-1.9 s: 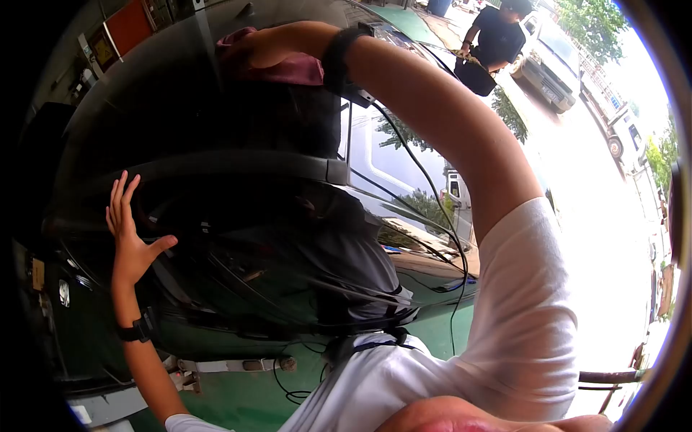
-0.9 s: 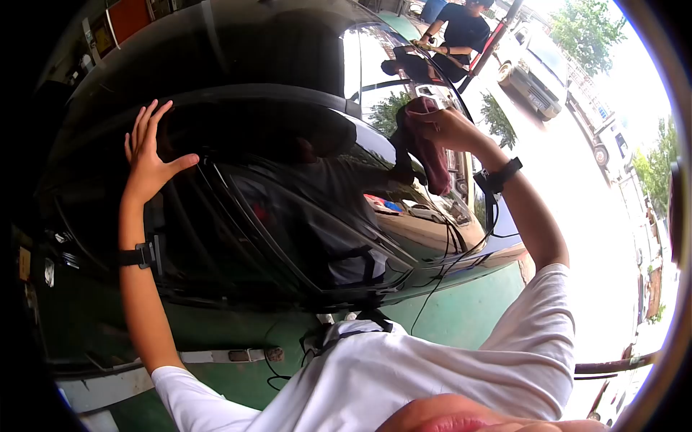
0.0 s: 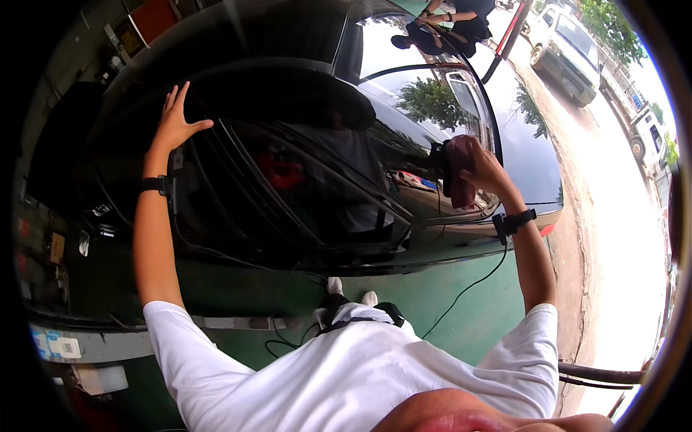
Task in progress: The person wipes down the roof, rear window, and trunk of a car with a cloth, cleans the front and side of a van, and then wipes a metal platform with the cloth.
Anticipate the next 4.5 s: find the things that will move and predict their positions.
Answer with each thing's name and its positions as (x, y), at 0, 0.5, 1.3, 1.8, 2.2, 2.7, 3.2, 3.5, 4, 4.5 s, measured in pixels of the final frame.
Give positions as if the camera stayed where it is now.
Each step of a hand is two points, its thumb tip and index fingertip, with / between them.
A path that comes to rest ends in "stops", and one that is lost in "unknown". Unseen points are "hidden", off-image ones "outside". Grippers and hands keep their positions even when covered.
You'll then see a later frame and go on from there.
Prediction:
maroon cloth: (462, 171) (359, 64) (279, 13) (290, 17) (316, 20) (416, 99) (352, 190) (252, 241) (269, 259) (284, 183)
left hand: (210, 125)/(186, 81) (150, 111)/(149, 99) (144, 131)/(138, 103) (145, 130)/(139, 102) (146, 131)/(139, 103) (144, 130)/(139, 110) (166, 183)/(161, 162) (230, 274)/(225, 215) (263, 273)/(263, 246) (253, 197)/(250, 179)
right hand: (462, 173)/(465, 139) (355, 58)/(338, 33) (258, 24)/(251, 22) (269, 8)/(281, 14) (303, 11)/(308, 13) (413, 94)/(393, 73) (343, 182)/(351, 166) (256, 217)/(264, 208) (278, 280)/(274, 249) (293, 207)/(286, 183)

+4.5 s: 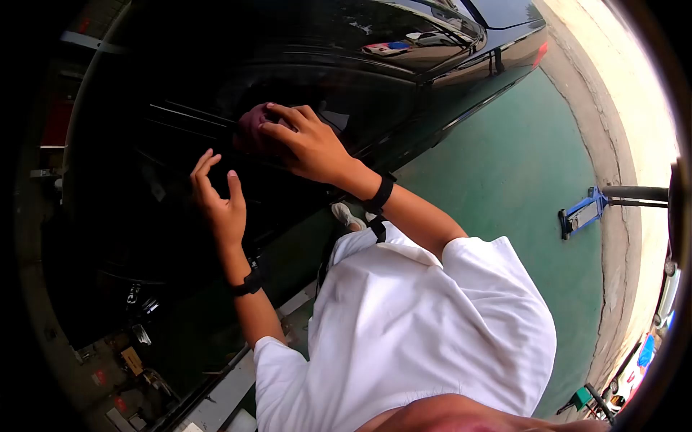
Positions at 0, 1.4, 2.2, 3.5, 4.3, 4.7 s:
maroon cloth: (259, 130) outside outside (444, 25) (434, 44) (480, 24)
left hand: (235, 170)/(218, 153) (145, 101)/(101, 111) (133, 120)/(99, 129) (139, 122)/(105, 125) (405, 25)/(391, 3) (407, 32)/(393, 7)
right hand: (287, 151)/(262, 127) outside outside (443, 26)/(441, 11) (426, 68)/(435, 47) (475, 31)/(480, 22)

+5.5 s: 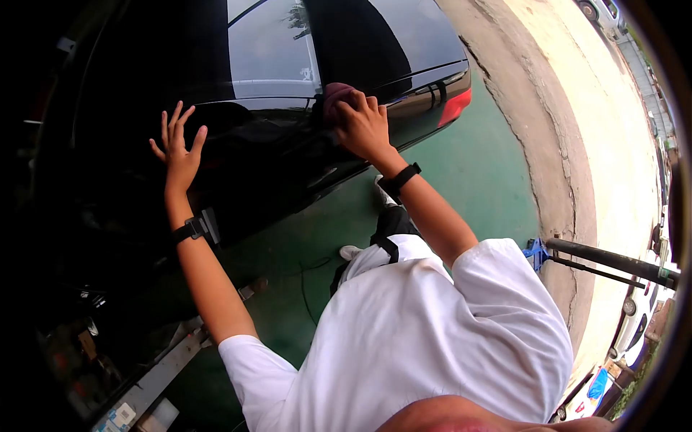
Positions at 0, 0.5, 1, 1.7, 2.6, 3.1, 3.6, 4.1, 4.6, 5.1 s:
maroon cloth: (337, 100) (441, 33) (306, 64) (271, 66) (344, 47) (381, 12) (441, 18) (439, 5) outside (399, 15)
left hand: (207, 130)/(194, 109) (233, 88)/(210, 90) (243, 83)/(226, 85) (239, 84)/(230, 85) (342, 79)/(331, 69) (396, 68)/(366, 62) (446, 70)/(426, 50) (450, 76)/(430, 61) (437, 48)/(409, 58) (426, 51)/(411, 75)
right hand: (338, 128)/(338, 108) (434, 42)/(437, 26) (318, 83)/(305, 64) (280, 84)/(267, 65) (367, 66)/(343, 55) (376, 25)/(363, 11) (450, 37)/(439, 18) (447, 29)/(437, 10) outside (416, 19)/(396, 20)

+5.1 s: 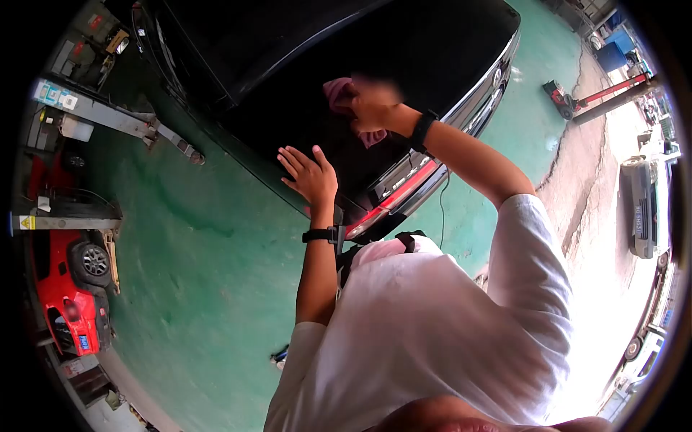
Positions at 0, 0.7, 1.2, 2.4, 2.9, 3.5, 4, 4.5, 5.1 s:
maroon cloth: (348, 105) (361, 71) (427, 92) (465, 35) (382, 88) (473, 28) outside (355, 11) outside
left hand: (316, 147)/(285, 148) (312, 149)/(285, 147) (310, 150)/(283, 147) (299, 161)/(276, 161) (331, 166)/(303, 176) (348, 165)/(328, 164) (376, 119)/(358, 121) stops
right hand: (358, 121)/(343, 106) (361, 83)/(354, 71) (422, 83)/(428, 69) (467, 47)/(460, 31) (398, 112)/(382, 100) (474, 38)/(464, 21) outside (351, 12)/(338, 3) outside

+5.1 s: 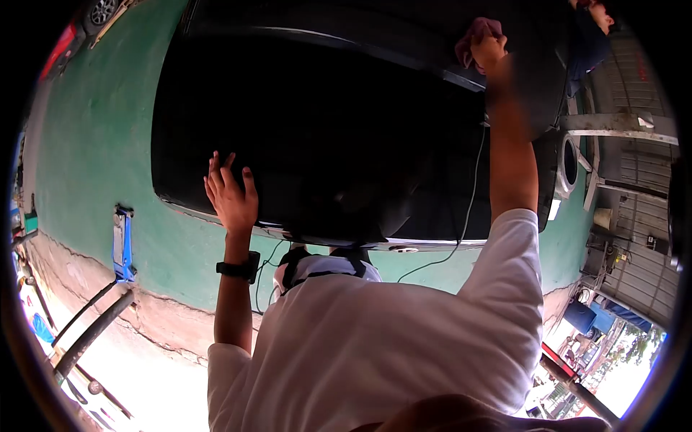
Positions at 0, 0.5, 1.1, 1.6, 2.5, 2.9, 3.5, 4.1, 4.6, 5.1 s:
maroon cloth: (478, 41) (409, 0) (280, 8) (460, 82) (365, 173) (494, 232) (363, 232) (457, 246) (323, 249) (264, 243)
left hand: (243, 169)/(230, 154) (244, 168)/(232, 155) (245, 168)/(234, 156) (251, 170)/(237, 156) (259, 170)/(240, 153) (256, 164)/(236, 145) (303, 230)/(285, 213) (358, 277)/(361, 271) (312, 252)/(315, 244) (262, 251)/(244, 228)
right hand: (471, 37)/(480, 24) outside (285, 33)/(272, 14) (451, 82)/(458, 68) (352, 200)/(366, 169) (481, 235)/(499, 224) (351, 256)/(356, 244) (450, 251)/(468, 247) (319, 263)/(327, 249) (268, 260)/(263, 249)

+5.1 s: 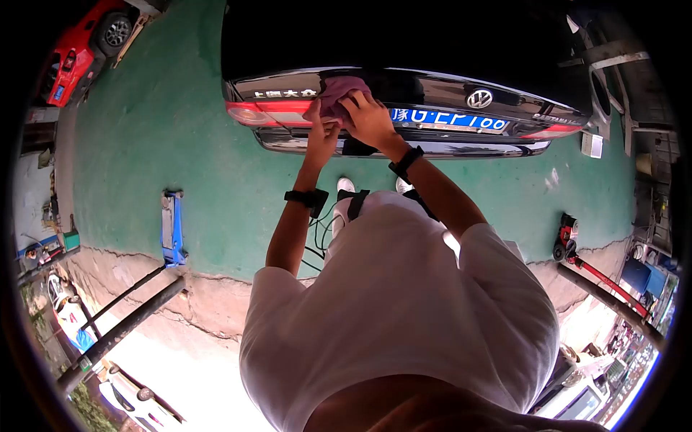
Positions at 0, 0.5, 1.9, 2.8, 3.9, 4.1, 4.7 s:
maroon cloth: (343, 96) (454, 117) (507, 124) (531, 117) (456, 124) (429, 87) (276, 51)
left hand: (337, 124)/(317, 99) (397, 152)/(403, 141) (382, 77)/(357, 59) (382, 78)/(354, 60) (464, 150)/(447, 106) (439, 103)/(415, 72) (278, 42)/(255, 34)
right hand: (347, 120)/(342, 101) (454, 126)/(464, 117) (502, 130)/(513, 121) (529, 121)/(537, 113) (470, 133)/(467, 110) (481, 104)/(477, 90) (390, 63)/(389, 42)

